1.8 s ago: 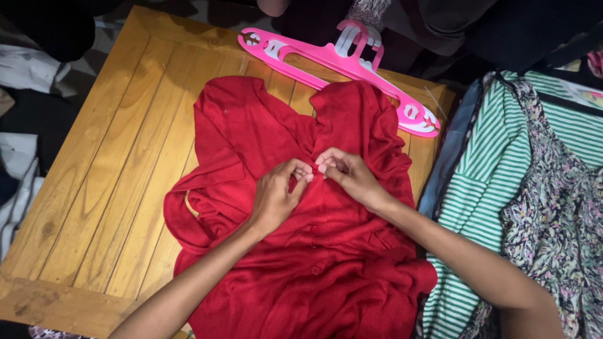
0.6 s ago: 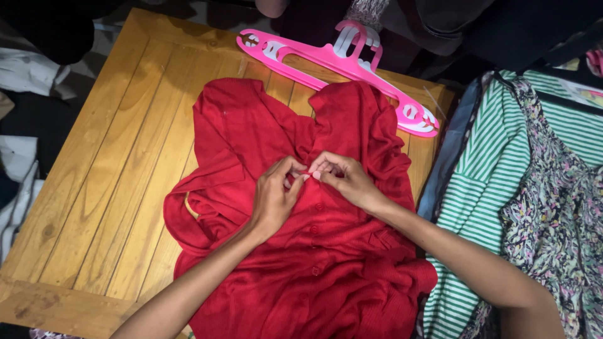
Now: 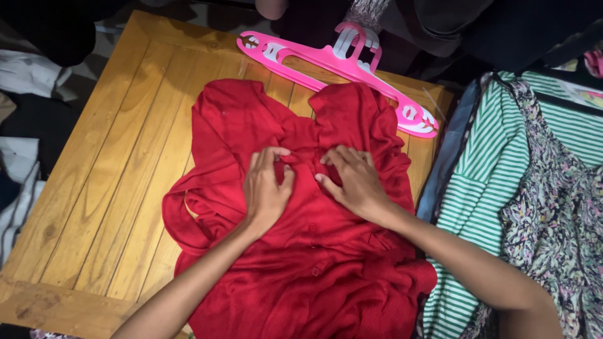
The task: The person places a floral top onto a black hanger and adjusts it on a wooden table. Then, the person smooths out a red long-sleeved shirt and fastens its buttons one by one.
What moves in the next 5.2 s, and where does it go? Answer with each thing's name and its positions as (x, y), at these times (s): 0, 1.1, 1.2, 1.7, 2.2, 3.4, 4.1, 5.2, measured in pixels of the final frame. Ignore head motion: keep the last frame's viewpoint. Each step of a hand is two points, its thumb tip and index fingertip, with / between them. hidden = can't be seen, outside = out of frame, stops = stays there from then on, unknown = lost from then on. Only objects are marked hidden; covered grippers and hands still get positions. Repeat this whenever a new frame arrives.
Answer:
red long-sleeved buttoned shirt: (305, 215) (301, 209) (302, 208) (302, 208) (301, 208) (301, 208) (302, 208) (297, 204)
left hand: (288, 170)/(287, 155) (300, 172)/(292, 163) (302, 175)/(295, 167) (299, 174)/(298, 168) (301, 174)/(300, 170) (301, 173)/(301, 170) (302, 174)/(306, 162) (282, 162)/(275, 134)
right hand: (321, 179)/(322, 164) (312, 171)/(304, 156) (313, 175)/(307, 158) (312, 168)/(309, 162) (311, 174)/(308, 166) (313, 172)/(312, 165) (311, 172)/(309, 165) (303, 187)/(310, 163)

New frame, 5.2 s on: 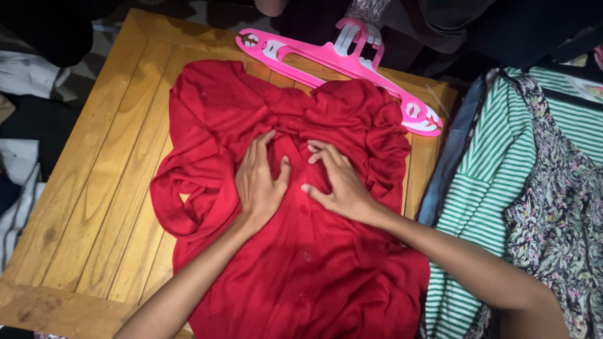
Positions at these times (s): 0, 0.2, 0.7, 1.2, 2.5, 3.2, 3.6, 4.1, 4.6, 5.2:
left hand: (282, 163)/(274, 134) (286, 174)/(282, 131) (277, 162)/(286, 125) (299, 174)/(291, 166) (303, 172)/(300, 171) (305, 174)/(307, 166) (298, 169)/(298, 162) (272, 144)/(270, 136) (295, 177)/(296, 163) (296, 198)/(295, 190)
right hand: (304, 188)/(310, 164) (302, 191)/(306, 163) (313, 189)/(306, 161) (306, 172)/(306, 164) (310, 167)/(312, 164) (309, 169)/(311, 165) (311, 167)/(309, 167) (316, 173)/(313, 146) (316, 178)/(315, 176) (306, 198)/(307, 191)

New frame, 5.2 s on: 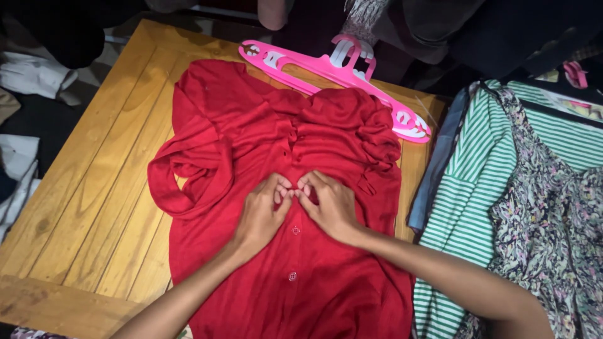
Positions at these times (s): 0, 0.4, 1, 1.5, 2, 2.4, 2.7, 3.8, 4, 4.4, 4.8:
red long-sleeved buttoned shirt: (294, 204) (294, 204) (295, 208) (294, 206) (291, 203) (288, 192) (289, 187) (295, 181) stops
left hand: (289, 196)/(289, 188) (291, 195)/(288, 195) (294, 199)/(293, 198) (295, 196)/(298, 180) (281, 186)/(281, 178) (280, 189)/(260, 135) (277, 188)/(275, 145) (293, 192)/(296, 185) (296, 192)/(298, 193) (297, 194)/(295, 196) (296, 194)/(294, 198)
right hand: (299, 195)/(300, 188) (303, 193)/(301, 191) (305, 195)/(302, 194) (302, 195)/(300, 193) (305, 203)/(301, 187) (296, 215)/(295, 169) (322, 190)/(310, 159) (309, 188)/(305, 183) (309, 191)/(303, 186) stops

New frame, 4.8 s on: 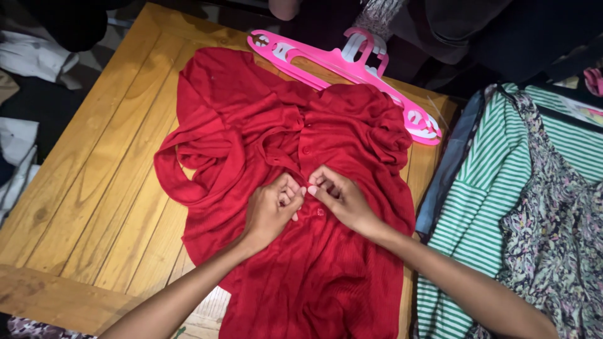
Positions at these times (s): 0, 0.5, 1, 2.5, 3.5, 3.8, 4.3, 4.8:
left hand: (301, 193)/(299, 196) (302, 192)/(305, 188) (301, 194)/(303, 179) (319, 234)/(309, 228) (295, 243)/(294, 238) (298, 188)/(303, 179) (308, 194)/(305, 195) (305, 194)/(297, 199)
right hand: (310, 190)/(309, 184) (309, 193)/(310, 181) (311, 193)/(305, 187) (315, 194)/(315, 174) (349, 230)/(358, 231) (319, 189)/(315, 180) (318, 194)/(317, 188) (318, 195)/(316, 191)

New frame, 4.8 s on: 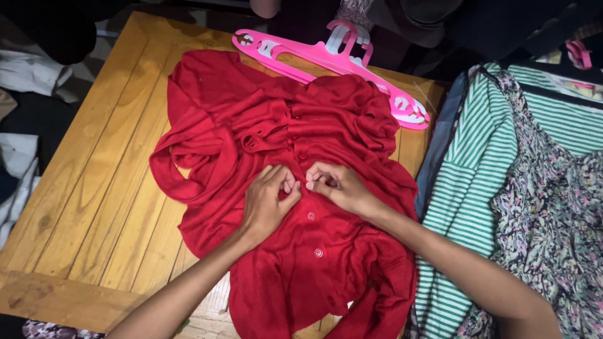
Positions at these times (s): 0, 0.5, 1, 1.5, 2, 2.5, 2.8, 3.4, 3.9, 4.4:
left hand: (297, 186)/(289, 191) (302, 185)/(301, 183) (301, 185)/(305, 176) (300, 184)/(299, 179) (280, 171)/(277, 160) (306, 201)/(305, 183) (299, 197)/(297, 184) (297, 191)/(297, 190) (298, 193)/(293, 195) (297, 194)/(293, 196)
right hand: (311, 186)/(308, 183) (312, 183)/(309, 181) (312, 184)/(310, 183) (310, 186)/(307, 182) (312, 209)/(313, 175) (311, 192)/(314, 181) stops

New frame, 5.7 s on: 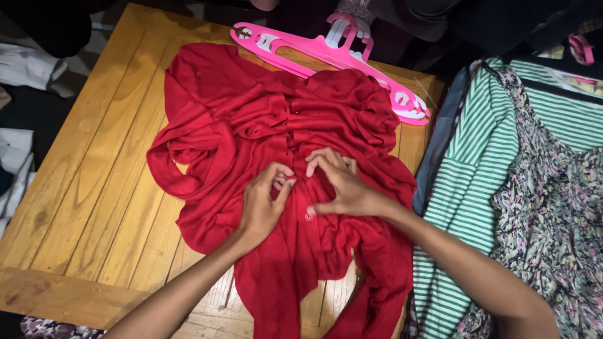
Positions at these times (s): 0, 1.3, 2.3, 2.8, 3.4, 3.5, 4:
left hand: (292, 182)/(290, 174) (298, 199)/(299, 192) (303, 198)/(298, 201) (306, 199)/(304, 185) (284, 181)/(283, 172) (274, 178)/(273, 162) (326, 224)/(325, 206)
right hand: (306, 215)/(309, 178) (312, 198)/(310, 190) (316, 196)/(310, 194) (314, 192)/(310, 189) (320, 237)/(320, 198) (331, 222)/(321, 198) (327, 210)/(320, 191)

